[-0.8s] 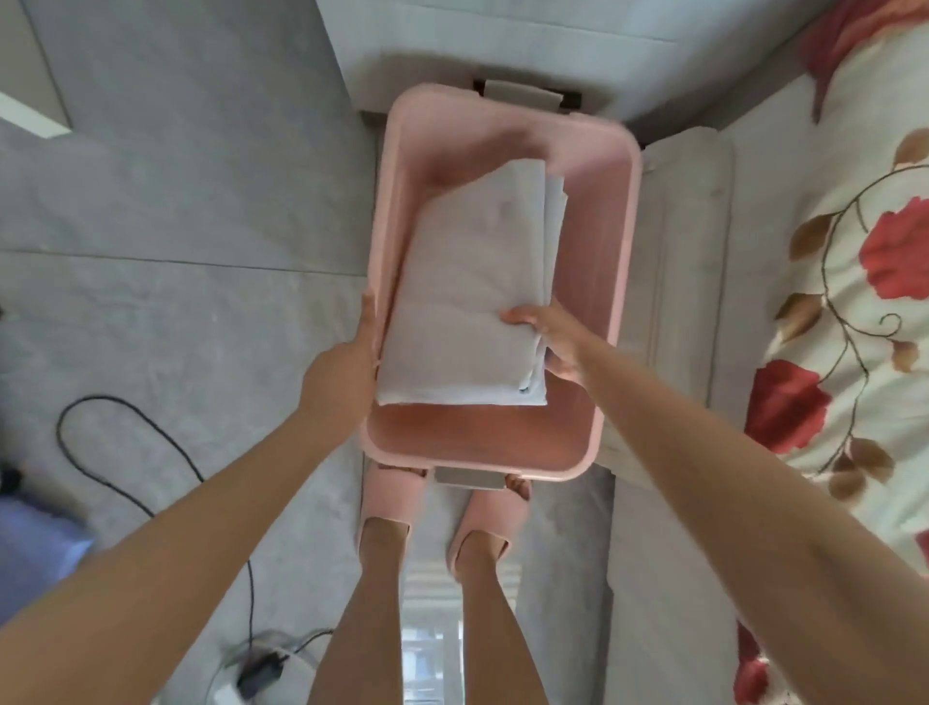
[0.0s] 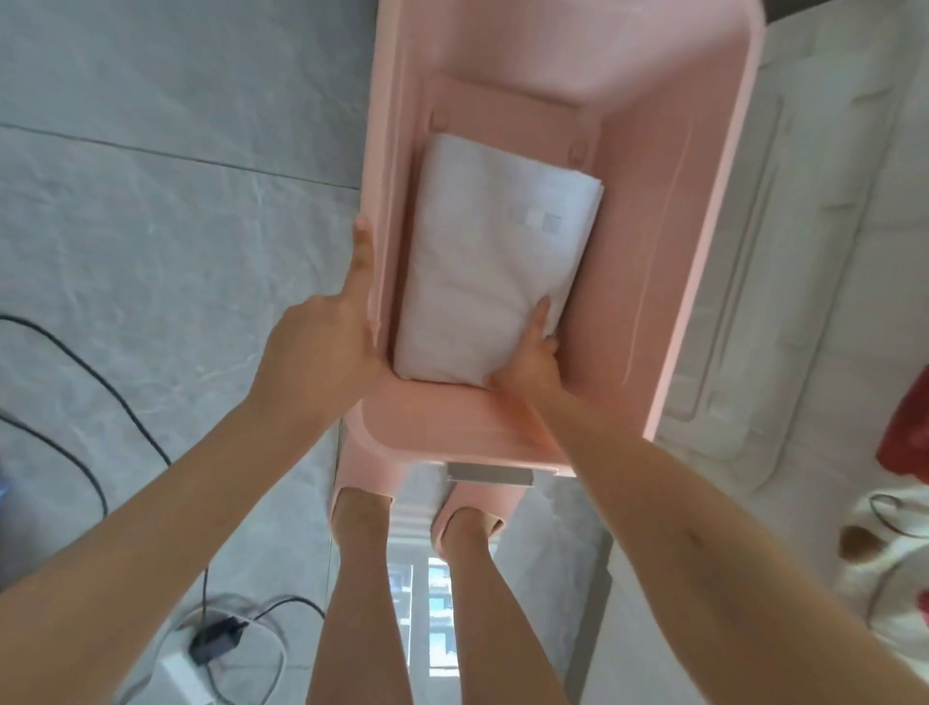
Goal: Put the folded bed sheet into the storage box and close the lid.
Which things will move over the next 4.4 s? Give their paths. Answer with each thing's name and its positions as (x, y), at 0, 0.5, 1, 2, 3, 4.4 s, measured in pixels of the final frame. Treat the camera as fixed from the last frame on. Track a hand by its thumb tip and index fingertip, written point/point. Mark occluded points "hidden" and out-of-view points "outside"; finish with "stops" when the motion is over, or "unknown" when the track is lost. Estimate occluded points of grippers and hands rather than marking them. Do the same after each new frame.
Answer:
folded white bed sheet: (491, 262) (543, 287) (543, 287) (543, 287) hidden hidden
white plastic box lid: (769, 254) (769, 254) (769, 254) (728, 330) (543, 275) (525, 192)
left hand: (352, 324)/(353, 211) (361, 315)/(351, 212) (402, 275)/(408, 197) outside (416, 133)/(444, 85) (405, 257)/(310, 237)
right hand: (486, 378)/(544, 300) (554, 317)/(544, 291) (744, 343)/(852, 301) (873, 41)/outside (694, 293)/(720, 298) (647, 324)/(756, 336)

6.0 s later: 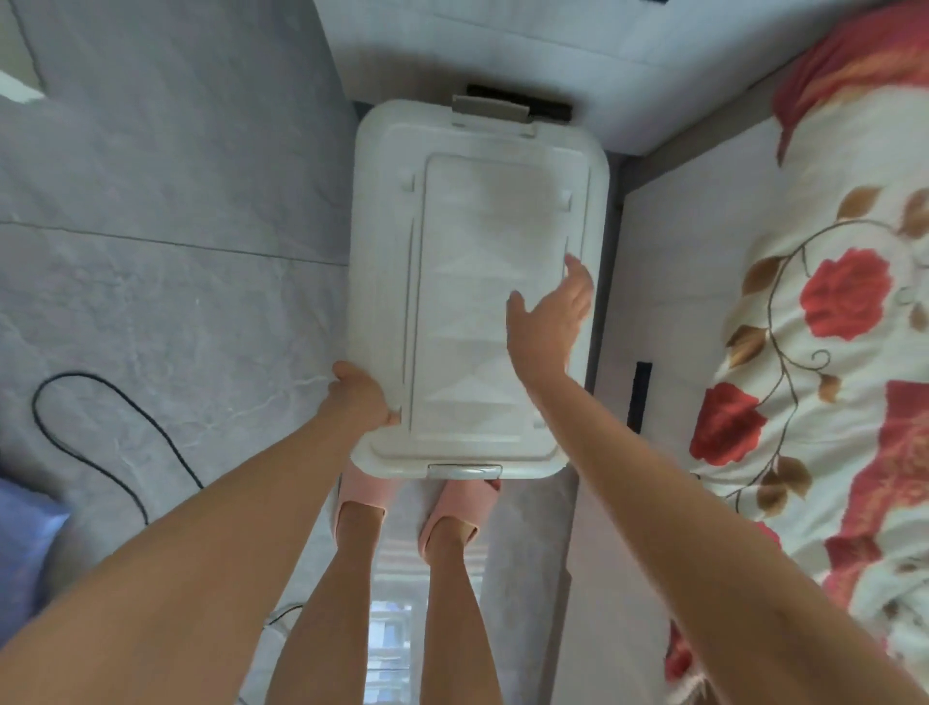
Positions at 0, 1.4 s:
right hand: (518, 293)/(571, 258) (483, 135)/(481, 94)

